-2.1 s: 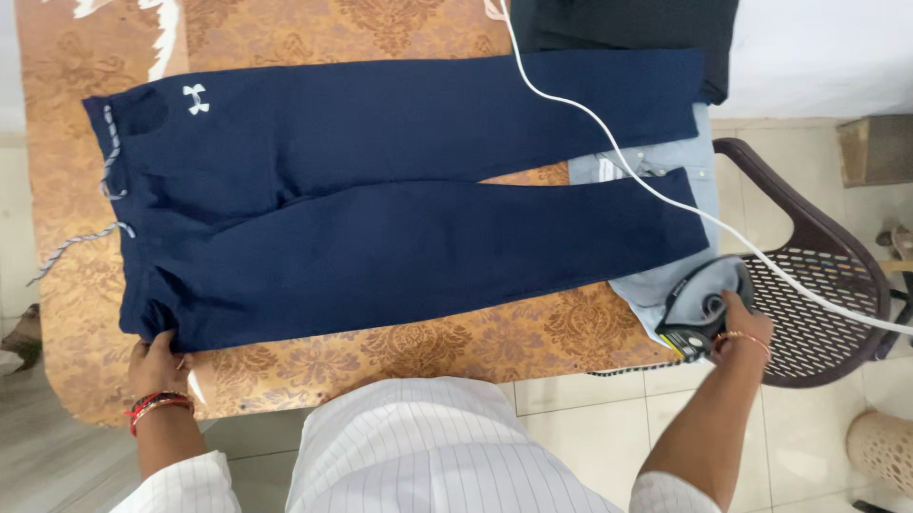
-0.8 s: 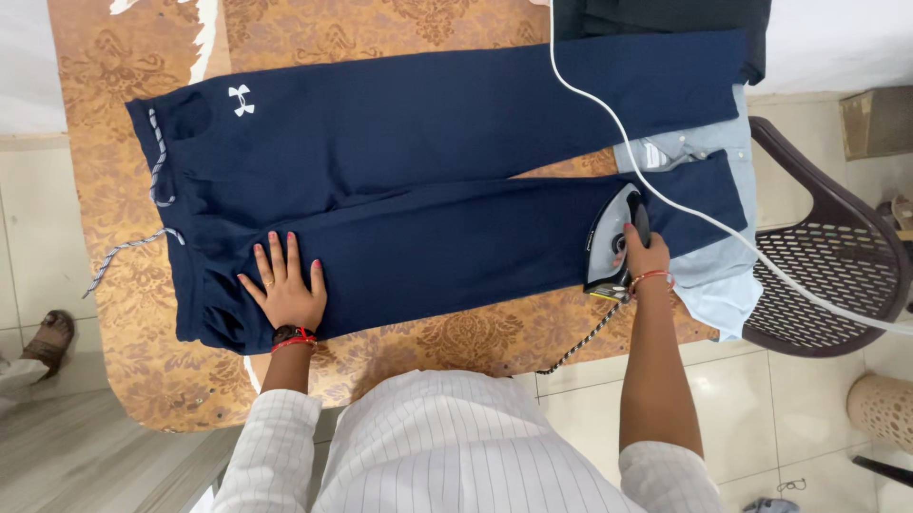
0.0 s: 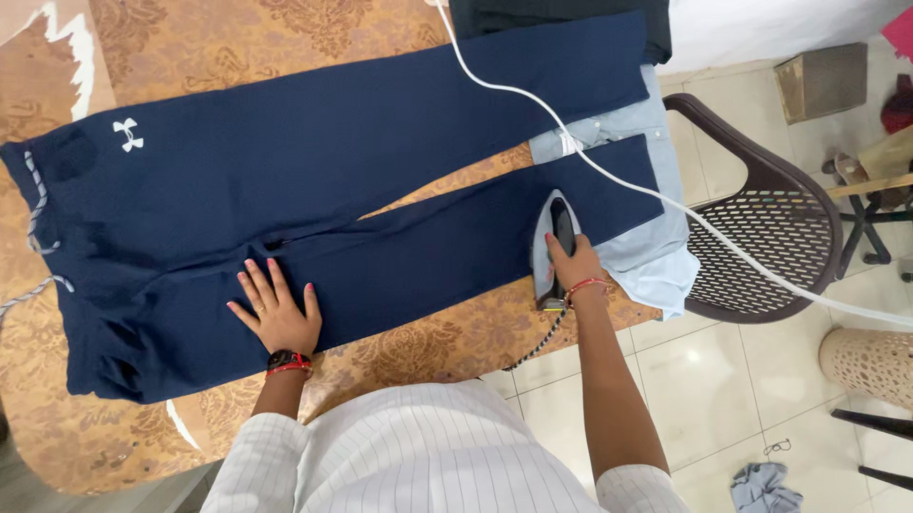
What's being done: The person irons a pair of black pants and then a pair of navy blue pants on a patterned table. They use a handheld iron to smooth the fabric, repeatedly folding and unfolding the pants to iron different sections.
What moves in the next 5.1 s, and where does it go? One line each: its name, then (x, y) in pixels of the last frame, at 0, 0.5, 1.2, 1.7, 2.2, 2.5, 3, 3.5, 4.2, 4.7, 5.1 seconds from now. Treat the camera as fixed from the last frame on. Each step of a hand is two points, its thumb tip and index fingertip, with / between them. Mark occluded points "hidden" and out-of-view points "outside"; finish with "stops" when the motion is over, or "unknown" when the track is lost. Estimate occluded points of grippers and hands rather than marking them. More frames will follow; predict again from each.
grey and black iron: (558, 247) (612, 201) (556, 216) (657, 217) (525, 319) stops
navy blue pants: (307, 221) (307, 221) (307, 221) (307, 221) (307, 221) (307, 221) (326, 207) (325, 228) (339, 171) (328, 176) (335, 171)
left hand: (309, 284)/(274, 261) (349, 228)/(345, 201) (449, 246)/(418, 202) (446, 246)/(401, 199) (268, 278)/(258, 264) (149, 350)/(116, 355) (94, 352)/(110, 337) outside (39, 191)/(39, 186) (12, 273)/(14, 303) (85, 259)/(91, 265)
right hand: (544, 234)/(562, 244) (610, 190)/(622, 206) (555, 219)/(571, 220) (654, 208)/(664, 221) (535, 348)/(537, 329) (571, 272)/(564, 263) (648, 217)/(643, 227) (733, 172)/(726, 182) (656, 30)/(654, 26) (641, 81)/(667, 95) (675, 77)/(681, 82)

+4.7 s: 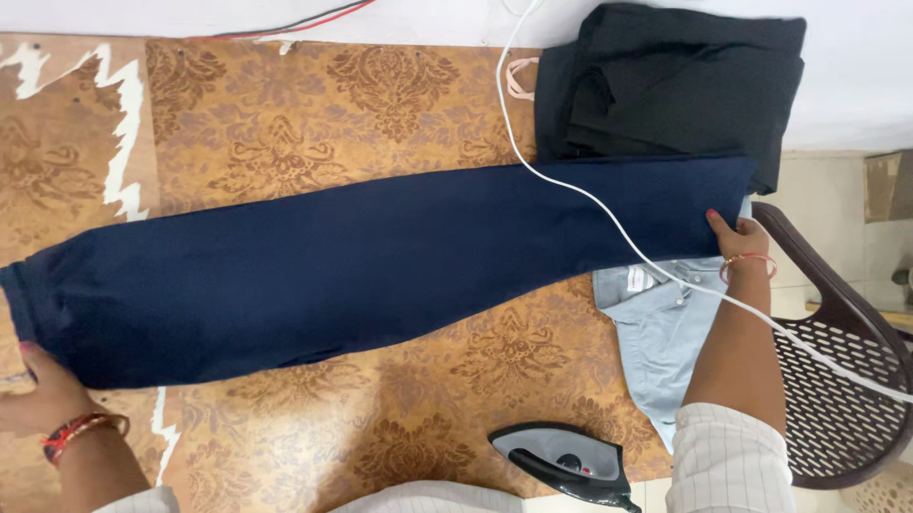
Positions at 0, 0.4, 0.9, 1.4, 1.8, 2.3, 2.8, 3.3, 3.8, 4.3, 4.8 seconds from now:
grey and black iron: (564, 460) (564, 460) (564, 460) (554, 445) (544, 478) (242, 409) (293, 374) (609, 404) (401, 367) (392, 369) (392, 369)
navy blue pants: (371, 264) (378, 259) (399, 355) (402, 357) (415, 354) (415, 354) (415, 354) (415, 354) (415, 354) (441, 332) (426, 322)
left hand: (37, 347)/(32, 371) (113, 334)/(117, 333) (141, 428)/(123, 420) (150, 428)/(84, 443) (168, 381)/(145, 362) (120, 381)/(78, 369) (195, 365)/(172, 337) (229, 371)/(198, 344) (363, 358)/(359, 326) (360, 438)/(350, 426) (337, 461)/(338, 451)
right hand: (707, 210)/(731, 225) (748, 221)/(753, 224) (772, 335)/(794, 332) (558, 473)/(573, 446) (539, 497)/(553, 478) (205, 456)/(248, 416) (267, 399)/(310, 376) (602, 391)/(611, 404) (407, 385)/(430, 371) (630, 366)/(623, 365) (642, 357)/(633, 361)

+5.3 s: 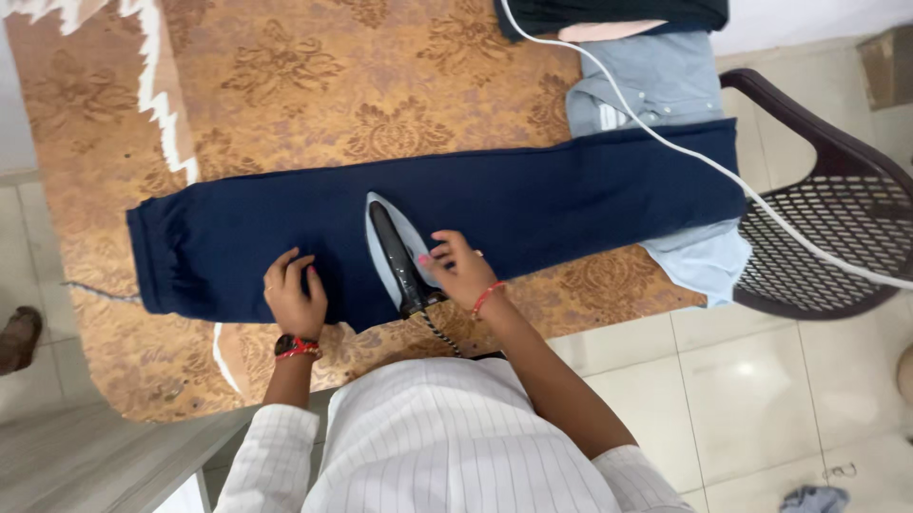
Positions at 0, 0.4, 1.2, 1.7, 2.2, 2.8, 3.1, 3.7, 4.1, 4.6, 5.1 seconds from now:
grey and black iron: (398, 255) (397, 263) (243, 284) (249, 257) (256, 244) (288, 234) (290, 228) (347, 221) (404, 217) (442, 219) (497, 209)
left hand: (310, 269)/(309, 259) (198, 264)/(178, 252) (116, 260)/(83, 250) (148, 244)/(142, 215) (174, 237)/(151, 208) (224, 227)/(215, 189) (231, 222)/(213, 188) (231, 220)/(209, 186) (230, 224)/(213, 190) (284, 204)/(257, 169) (397, 221)/(370, 184)
right hand: (430, 259)/(444, 239) (365, 270)/(378, 255) (187, 297)/(214, 272) (189, 270)/(219, 249) (189, 254)/(227, 243) (226, 242)/(261, 234) (232, 235)/(268, 228) (294, 219)/(327, 218) (362, 211)/(390, 214) (416, 221)/(438, 221) (490, 202)/(510, 208)

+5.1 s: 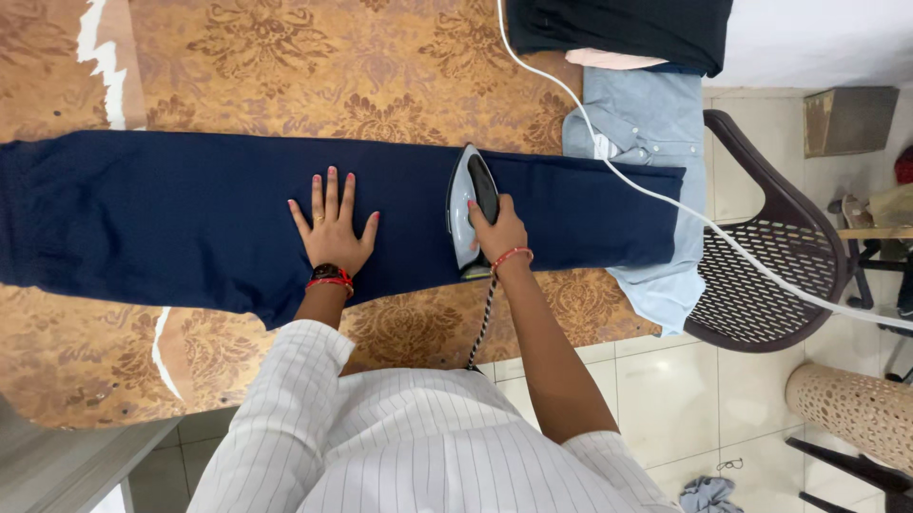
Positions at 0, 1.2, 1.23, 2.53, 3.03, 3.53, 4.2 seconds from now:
grey and black iron: (472, 209) (612, 219) (617, 217) (674, 279) (674, 282) (674, 280) (669, 290)
navy blue pants: (349, 218) (349, 218) (349, 218) (349, 218) (349, 218) (380, 216) hidden
left hand: (375, 214)/(350, 175) (409, 201)/(399, 166) (410, 201)/(400, 166) (472, 197)/(471, 157) (622, 251)/(631, 243) (625, 211)/(617, 207) unknown
right hand: (471, 204)/(489, 211) (616, 215)/(628, 221) (623, 212)/(633, 219) (699, 260)/(692, 274) (696, 267)/(685, 278) (697, 265)/(685, 277) (691, 272)/(685, 282)

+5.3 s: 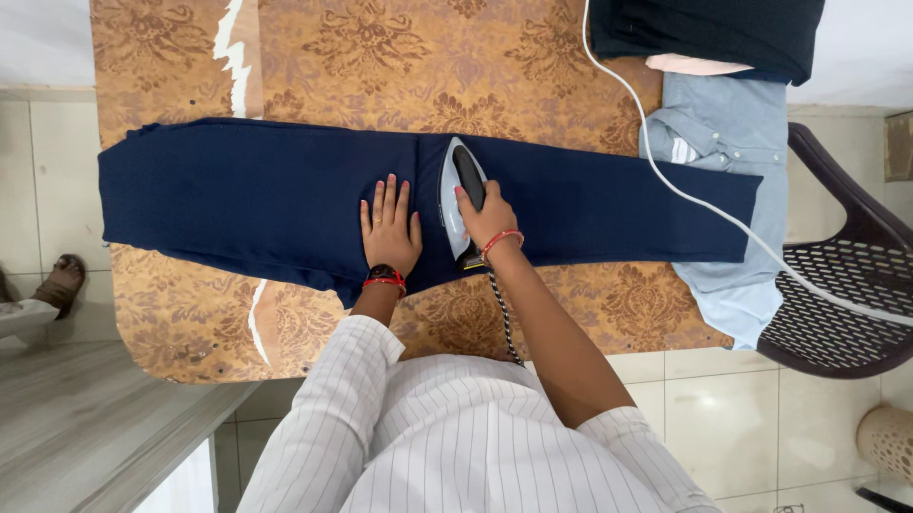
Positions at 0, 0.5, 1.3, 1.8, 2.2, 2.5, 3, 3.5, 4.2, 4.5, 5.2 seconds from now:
grey and black iron: (465, 200) (552, 211) (619, 201) (691, 204) (742, 207) (788, 224) (683, 235) (673, 243) (538, 224) (492, 205) (353, 191)
navy blue pants: (425, 211) (425, 211) (425, 211) (425, 211) (425, 211) (425, 211) (425, 211) (425, 211) (407, 217) (405, 218) (414, 209)
left hand: (414, 214)/(404, 182) (417, 213)/(406, 181) (506, 210)/(499, 176) unknown
right hand: (457, 192)/(476, 201) (550, 196)/(564, 207) (594, 197)/(608, 205) (666, 202)/(676, 210) (719, 203)/(728, 215) (787, 204)/(784, 225) (656, 233)/(667, 237) (649, 241)/(659, 246) (535, 224)/(553, 225) (490, 221)/(512, 204) (363, 201)/(387, 183)

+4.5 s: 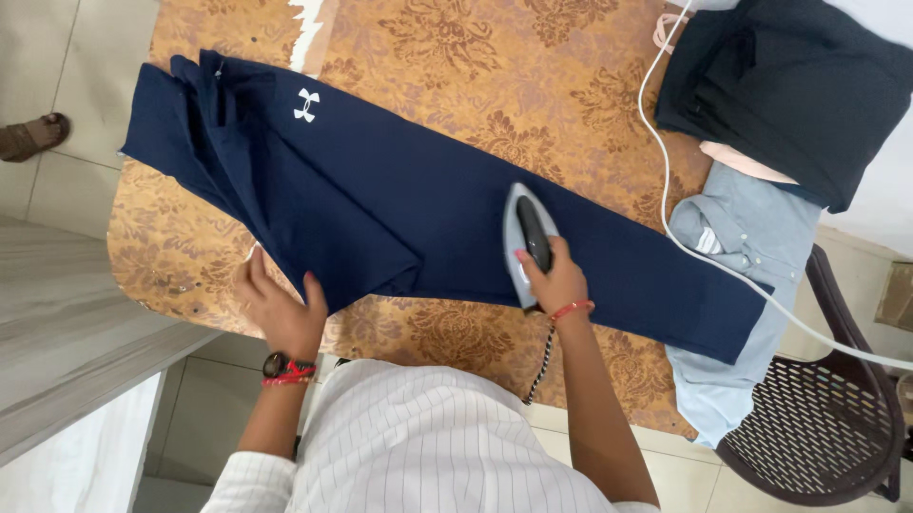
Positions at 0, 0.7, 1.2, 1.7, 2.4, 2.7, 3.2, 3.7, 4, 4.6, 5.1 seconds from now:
grey and black iron: (531, 245) (402, 191) (528, 205) (477, 345) (464, 340) stops
navy blue pants: (435, 225) (446, 219) (446, 219) (435, 219) (431, 211) (431, 211) (437, 216) (451, 241) (454, 236) (440, 224) (436, 227)
left hand: (309, 281)/(270, 258) (360, 217)/(339, 184) (337, 217)/(306, 189) (328, 252)/(321, 270) (222, 147)/(224, 143) (138, 137)/(148, 158) (129, 125)/(124, 139) (321, 163)/(326, 147) (362, 203)/(372, 197) (259, 188)/(195, 173) (218, 188)/(215, 193)
right hand: (516, 254)/(541, 243) (401, 197)/(427, 187) (524, 212)/(549, 211) (477, 378)/(487, 350) (442, 291)/(461, 266) (499, 223)/(543, 190) (711, 330)/(770, 338) (694, 312)/(740, 323) (478, 221)/(490, 198) (351, 184)/(339, 148) (736, 290)/(711, 277)

